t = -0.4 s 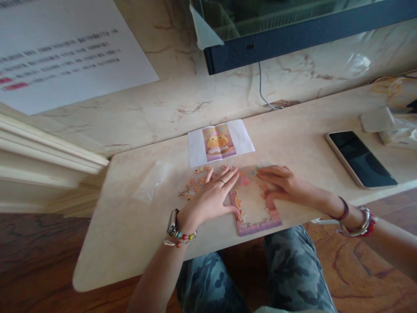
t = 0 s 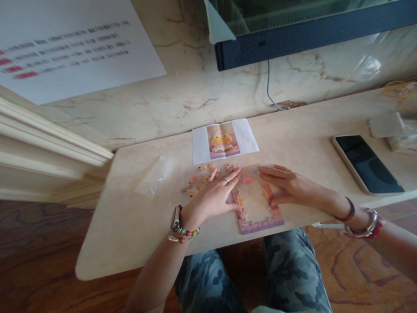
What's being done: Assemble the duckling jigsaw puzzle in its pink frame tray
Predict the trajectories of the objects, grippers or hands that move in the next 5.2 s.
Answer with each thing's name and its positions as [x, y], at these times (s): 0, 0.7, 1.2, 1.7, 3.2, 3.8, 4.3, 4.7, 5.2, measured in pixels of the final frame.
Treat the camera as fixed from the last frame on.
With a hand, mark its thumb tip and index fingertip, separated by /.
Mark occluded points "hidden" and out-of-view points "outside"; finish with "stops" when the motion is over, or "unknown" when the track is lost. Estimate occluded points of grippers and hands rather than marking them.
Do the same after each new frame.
small pale pink jigsaw piece: hidden hidden hidden hidden hidden hidden hidden [183, 189] [223, 189]
left hand: [241, 209]/[243, 175] [217, 173]/[219, 170] [205, 185]/[207, 182] [196, 191]/[200, 187] [192, 178]/[195, 179] [189, 185]/[193, 184] [185, 187]/[188, 185] [170, 183]/[181, 180] [184, 179]/[189, 178]
right hand: [272, 203]/[259, 177] [239, 171]/[236, 167] [227, 171]/[225, 170] [216, 193]/[213, 190] [208, 168]/[206, 169] [199, 179]/[198, 179] [206, 173]/[204, 172] [187, 194]/[188, 189] [225, 192]/[226, 191]

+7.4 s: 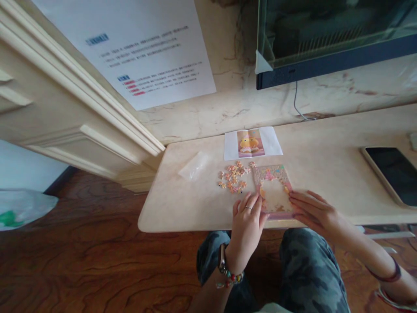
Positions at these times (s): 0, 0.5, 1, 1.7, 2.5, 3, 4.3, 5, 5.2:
small peach jigsaw piece: hidden hidden [241, 170] [240, 164] [286, 200] [287, 203] [283, 206] stops
left hand: [266, 215]/[264, 198] [229, 188]/[230, 179] [224, 188]/[225, 182] [229, 186]/[230, 181] [274, 217]/[279, 209] [277, 222]/[283, 213] [272, 214]/[278, 200] [245, 209]/[252, 200] [245, 210]/[252, 202]
right hand: [298, 217]/[290, 202] [260, 175]/[255, 175] [243, 173]/[242, 171] [242, 165]/[243, 166] [297, 201]/[286, 204] [291, 203]/[288, 206] [309, 213]/[300, 203] [307, 205]/[297, 203] [302, 206]/[292, 205]

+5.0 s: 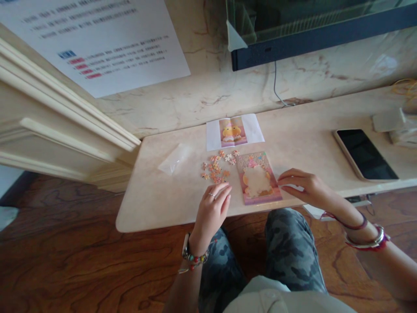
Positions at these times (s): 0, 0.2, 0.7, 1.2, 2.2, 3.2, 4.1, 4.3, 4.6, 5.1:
small yellow-orange jigsaw piece: hidden hidden hidden hidden hidden [202, 164] [260, 190] [255, 190] stops
left hand: [228, 198]/[234, 189] [228, 200]/[234, 191] [228, 201]/[234, 192] [230, 202]/[237, 193] [233, 202]/[241, 194] [198, 177]/[198, 172] [252, 203]/[252, 201] [251, 203]/[250, 199] stops
right hand: [285, 188]/[276, 188] [280, 190]/[272, 190] [290, 187]/[284, 189] [287, 188]/[281, 190] [286, 190]/[281, 192] [208, 166]/[204, 167] [267, 189]/[262, 192] [263, 189]/[257, 194] [257, 189]/[255, 195] [258, 195]/[255, 197]

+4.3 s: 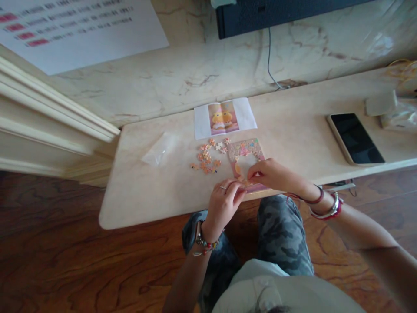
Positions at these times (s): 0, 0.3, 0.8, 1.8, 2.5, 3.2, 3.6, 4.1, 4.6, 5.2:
right hand: [255, 177]/[249, 183] [249, 178]/[248, 184] [251, 184]/[247, 186] [250, 179]/[248, 179] [251, 181]/[248, 185] [259, 188]/[249, 188] [273, 173]/[263, 171] [276, 174]/[266, 174] [270, 175]/[261, 175] [255, 168]/[247, 173]

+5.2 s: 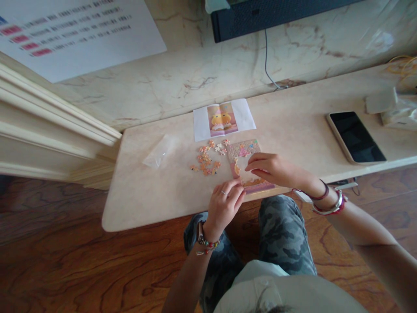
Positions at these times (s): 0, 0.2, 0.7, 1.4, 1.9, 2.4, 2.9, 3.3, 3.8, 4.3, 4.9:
small yellow-orange jigsaw piece: [248, 180] [248, 180] [243, 180] [243, 182] [244, 181] [248, 183] [253, 182] [261, 170] [262, 175] [260, 179] [259, 181]
left hand: [242, 194]/[243, 191] [243, 195]/[245, 191] [246, 202]/[253, 191] [250, 203]/[252, 193] [248, 202]/[252, 194] [251, 203]/[256, 189] [249, 202]/[257, 189] [250, 202]/[257, 188] [256, 204]/[260, 186] [259, 208]/[265, 188] [264, 206]/[274, 184]
right hand: [254, 170]/[246, 174] [253, 174]/[246, 178] [246, 185]/[246, 185] [248, 186]/[247, 188] [248, 190]/[246, 188] [252, 188]/[250, 189] [255, 186]/[255, 187] [262, 168]/[259, 170] [260, 182]/[263, 185] [262, 186]/[260, 184] [267, 183]/[263, 187]

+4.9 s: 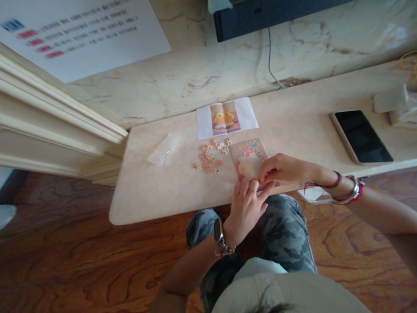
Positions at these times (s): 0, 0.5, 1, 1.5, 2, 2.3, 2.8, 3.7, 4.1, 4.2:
small yellow-orange jigsaw piece: [261, 180] [260, 178] [264, 174] [268, 173] [249, 177] [243, 182] [253, 183] [262, 177] stops
left hand: [264, 205]/[275, 183] [261, 197]/[274, 181] [263, 195]/[275, 178] [261, 198]/[273, 180] [244, 195]/[244, 185] [245, 200]/[248, 191] [245, 200]/[250, 190] [254, 195]/[259, 186] [255, 196]/[263, 184] [256, 196]/[264, 184]
right hand: [268, 182]/[264, 185] [272, 179]/[271, 185] [266, 175]/[265, 179] [284, 174]/[268, 173] [253, 181]/[252, 184] [247, 187]/[247, 189] [264, 186]/[255, 190] [267, 175]/[262, 180] [265, 180]/[262, 185] [268, 181]/[263, 184]

